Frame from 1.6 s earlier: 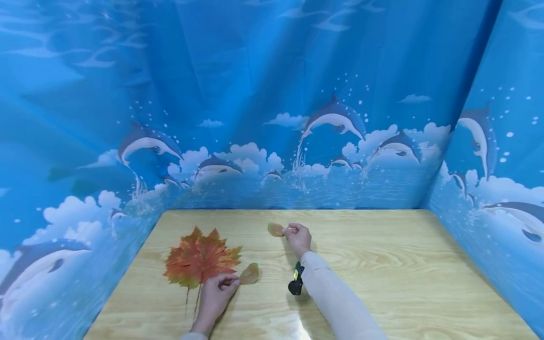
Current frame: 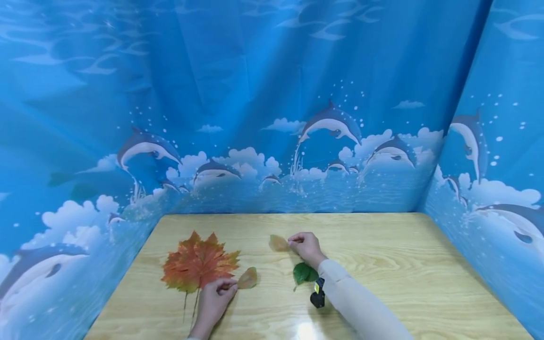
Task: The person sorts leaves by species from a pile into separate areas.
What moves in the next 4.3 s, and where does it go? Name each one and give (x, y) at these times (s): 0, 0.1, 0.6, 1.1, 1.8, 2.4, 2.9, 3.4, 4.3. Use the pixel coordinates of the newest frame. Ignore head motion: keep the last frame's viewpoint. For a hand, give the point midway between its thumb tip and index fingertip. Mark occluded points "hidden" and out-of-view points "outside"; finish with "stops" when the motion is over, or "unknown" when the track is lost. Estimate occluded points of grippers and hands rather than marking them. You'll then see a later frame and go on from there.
small yellow-green leaf: (248, 278) (248, 278) (248, 278) (247, 278) (274, 237) (281, 250) stops
left hand: (237, 285) (237, 284) (237, 285) (236, 284) (262, 243) (270, 252) stops

